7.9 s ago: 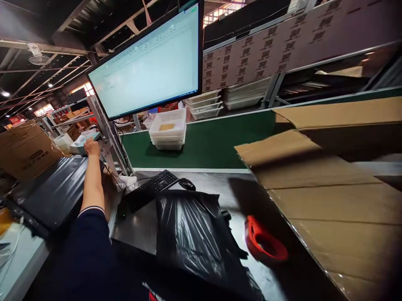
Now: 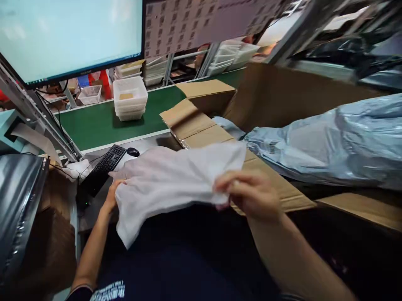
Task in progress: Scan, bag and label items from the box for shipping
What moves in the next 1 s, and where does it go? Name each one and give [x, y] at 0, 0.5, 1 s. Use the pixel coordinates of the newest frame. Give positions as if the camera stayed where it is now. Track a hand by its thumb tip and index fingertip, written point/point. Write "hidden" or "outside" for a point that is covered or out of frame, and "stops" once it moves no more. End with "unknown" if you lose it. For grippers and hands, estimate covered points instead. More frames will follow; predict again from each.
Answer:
white fabric dust bag: [173, 180] [147, 199] [149, 191]

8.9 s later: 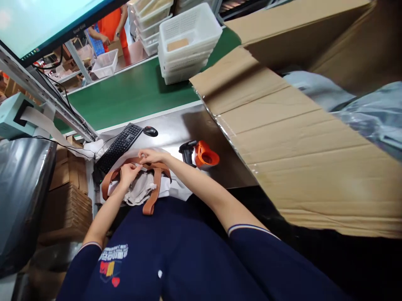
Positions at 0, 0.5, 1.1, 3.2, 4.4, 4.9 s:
brown leather handbag: [139, 178] [142, 179] [140, 181] [139, 179] [162, 150] [162, 150]
white barcode tag: hidden hidden hidden hidden [144, 175] [147, 165]
left hand: [142, 165]/[138, 174] [143, 178]/[143, 183] [142, 181]/[143, 185] [138, 175]/[139, 176] [138, 180]/[140, 174] [131, 161]/[136, 158]
right hand: [140, 164]/[139, 158] [144, 180]/[141, 177] [147, 177]/[145, 176] [145, 169]/[143, 169] [150, 150]/[150, 150] [155, 157]/[158, 151]

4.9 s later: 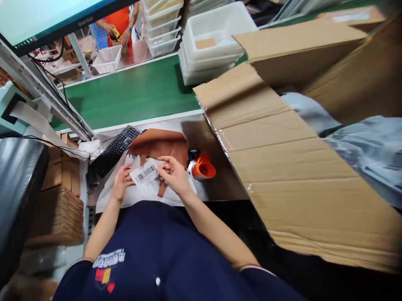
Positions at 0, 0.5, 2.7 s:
white barcode tag: [145, 174] [130, 189] [128, 194]
left hand: [129, 169]/[133, 165] [126, 188]/[125, 191] [140, 199]/[135, 185]
right hand: [154, 168]/[157, 161] [135, 190]/[139, 185] [186, 152]/[183, 146]

